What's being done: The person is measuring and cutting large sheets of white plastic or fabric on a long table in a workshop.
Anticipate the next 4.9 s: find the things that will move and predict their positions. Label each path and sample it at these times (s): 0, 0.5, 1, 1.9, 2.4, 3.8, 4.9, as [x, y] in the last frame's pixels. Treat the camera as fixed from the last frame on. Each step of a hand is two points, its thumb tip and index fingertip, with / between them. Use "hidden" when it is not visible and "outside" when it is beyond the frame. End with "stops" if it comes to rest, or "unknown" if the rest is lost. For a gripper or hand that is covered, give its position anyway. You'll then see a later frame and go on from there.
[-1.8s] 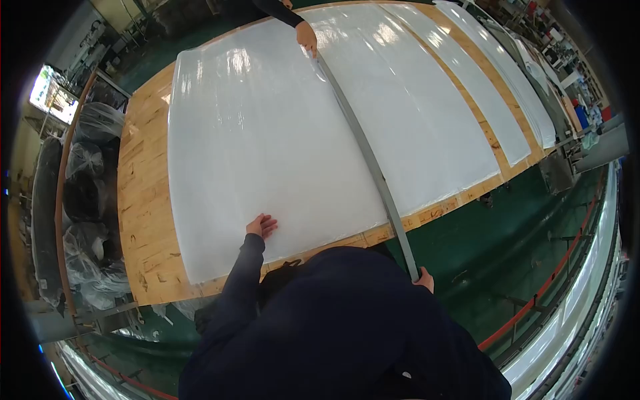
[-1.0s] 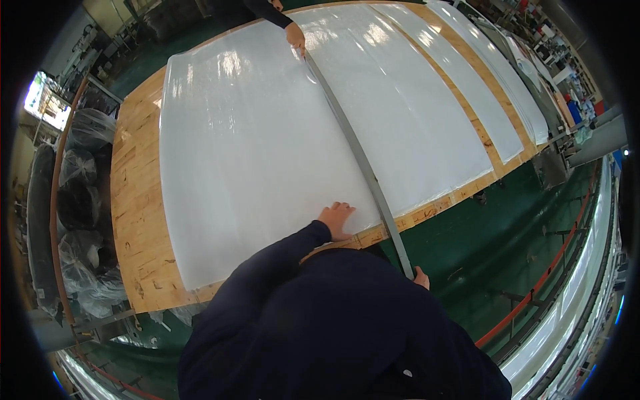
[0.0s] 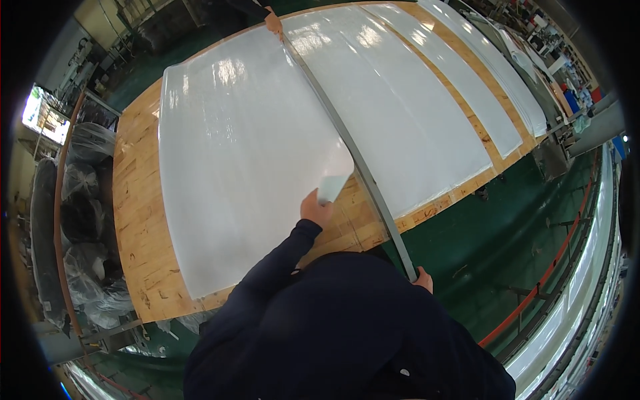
long metal straightedge: [362, 167] [361, 165] [362, 165] [362, 168] [381, 178] [387, 183] [367, 142]
wide white plastic sheet: [245, 160] [223, 157] [218, 159] [247, 159] [258, 171] [263, 174] [261, 169]
left hand: [326, 203]/[325, 195] [252, 202]/[262, 202] [240, 216]/[248, 205] [319, 199]/[319, 200] [330, 232]/[321, 202] [367, 223]/[362, 199] [294, 264]/[272, 254]
right hand: [407, 278]/[420, 267] [408, 278]/[420, 268] [408, 278]/[420, 269] [407, 278]/[419, 266] [423, 278]/[435, 268] [428, 276]/[438, 264] [417, 254]/[428, 239]

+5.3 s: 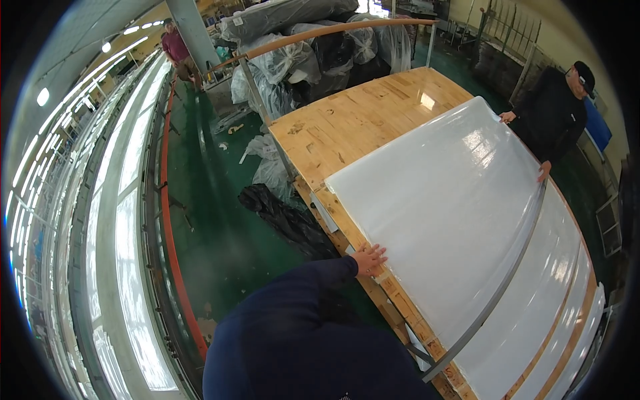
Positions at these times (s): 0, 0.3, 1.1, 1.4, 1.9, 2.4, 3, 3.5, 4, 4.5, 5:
long metal straightedge: [497, 297] [486, 290] [483, 296] [482, 310] [483, 312] [486, 307] [486, 309] [506, 296] [504, 301] [483, 322] [481, 327]
green utility knife: hidden hidden [406, 383] [415, 393] [412, 391] [410, 394] hidden hidden hidden hidden hidden
left hand: [377, 277]/[388, 257] [374, 273]/[389, 260] [363, 264]/[381, 253] [375, 261]/[390, 244] [408, 279]/[421, 259] [445, 278]/[457, 256] [439, 278]/[452, 256] [384, 273]/[381, 249] [348, 278]/[328, 263] [382, 270]/[380, 249] [422, 297]/[433, 268]
right hand: [413, 372]/[424, 376] [406, 373]/[415, 380] [390, 377]/[404, 384] [400, 384]/outside [398, 385]/[413, 397] [401, 387]/[408, 394] [412, 376]/[423, 380] [432, 352]/[446, 351] [434, 357]/[449, 355] [415, 388]/[431, 389] [409, 395]/outside

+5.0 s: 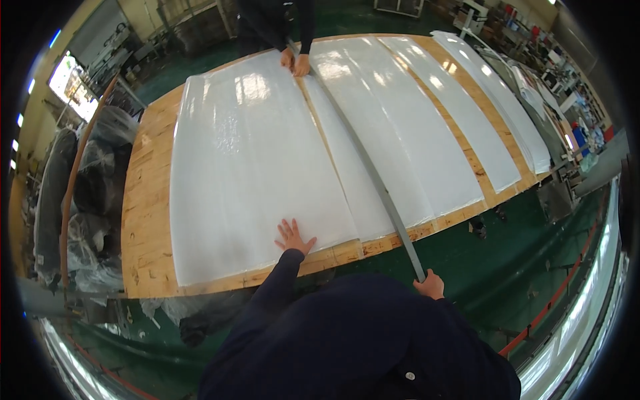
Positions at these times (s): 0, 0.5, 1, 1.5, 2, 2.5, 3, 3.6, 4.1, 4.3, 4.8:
long metal straightedge: [381, 188] [380, 186] [380, 187] [388, 202] stops

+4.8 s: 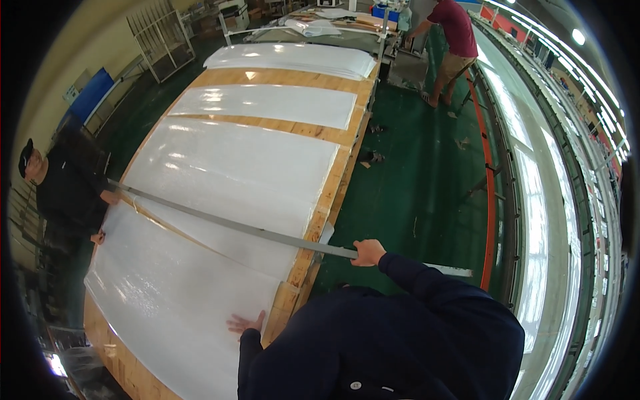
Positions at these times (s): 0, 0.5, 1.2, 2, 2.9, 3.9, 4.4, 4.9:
left hand: [266, 314]/[231, 315] [266, 314]/[230, 315] [266, 314]/[231, 316] [265, 315]/[230, 316] [266, 314]/[231, 316] [268, 313]/[232, 315] [265, 305]/[232, 295] [283, 279]/[258, 264]

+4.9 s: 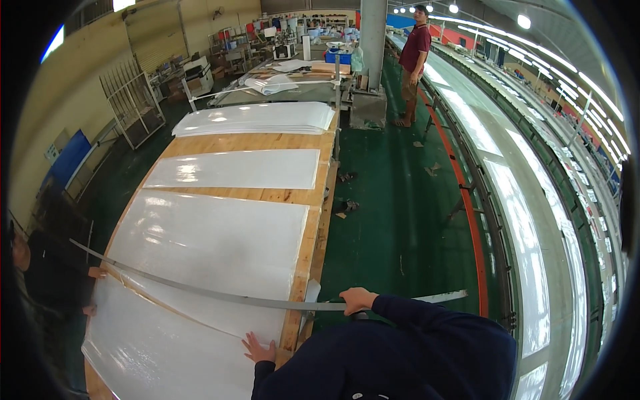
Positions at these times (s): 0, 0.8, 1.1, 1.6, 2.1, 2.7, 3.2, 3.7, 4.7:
long metal straightedge: [250, 301] [244, 262] [241, 262] [244, 243] [248, 248] [244, 273] [240, 278] [232, 275] [235, 256]
long white plastic strip: [198, 275] [205, 263] [209, 244] [220, 229] [228, 241] [225, 248] [225, 248] [214, 246] [202, 233]
long white plastic strip: [215, 220] [225, 211] [225, 197] [241, 186] [254, 198] [254, 198] [254, 198] [243, 196] [232, 197]
green utility knife: hidden hidden [332, 250] [331, 226] [332, 232] [340, 259] [296, 216] [285, 215] [281, 193]
left hand: [276, 344]/[250, 332] [292, 304]/[268, 303] [296, 287]/[277, 280] [298, 254]/[280, 249] [310, 273]/[294, 278] [296, 263]/[301, 273] [289, 275]/[293, 283] [288, 276]/[291, 283] [288, 261]/[292, 269]
right hand: [349, 314]/[343, 296] [345, 265]/[334, 250] [343, 262]/[336, 249] [340, 235]/[332, 224] [340, 238]/[332, 231] [342, 266]/[340, 257] [297, 222]/[299, 212] [285, 226]/[294, 214] [276, 203]/[282, 202]

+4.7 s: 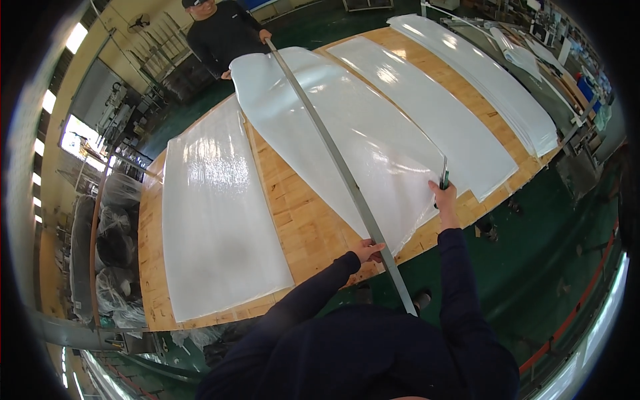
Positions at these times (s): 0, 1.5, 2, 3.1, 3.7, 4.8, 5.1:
long metal straightedge: [352, 187] [355, 198] [351, 199] [370, 210] stops
long white plastic strip: [335, 145] [356, 157] [367, 144] [399, 125] [258, 184] [269, 212] [250, 206]
long white plastic strip: [395, 135] [404, 143] [411, 116] [458, 181] [465, 156] [433, 151] [424, 145]
green utility knife: [444, 179] [463, 193] [482, 147] [531, 211] [576, 211] [401, 163] [401, 156]
left hand: [384, 243]/[381, 250] [390, 248]/[385, 256] [387, 251]/[375, 256] [434, 129]/[429, 125] [200, 264]/[198, 262] [181, 293]/[174, 289] [138, 268]/[131, 266]
right hand: [431, 183]/[437, 187] [448, 192]/[449, 194] [468, 150]/[475, 150] [522, 208]/[521, 204] [565, 208]/[567, 201] [407, 167]/[407, 153] [401, 158]/[405, 146]

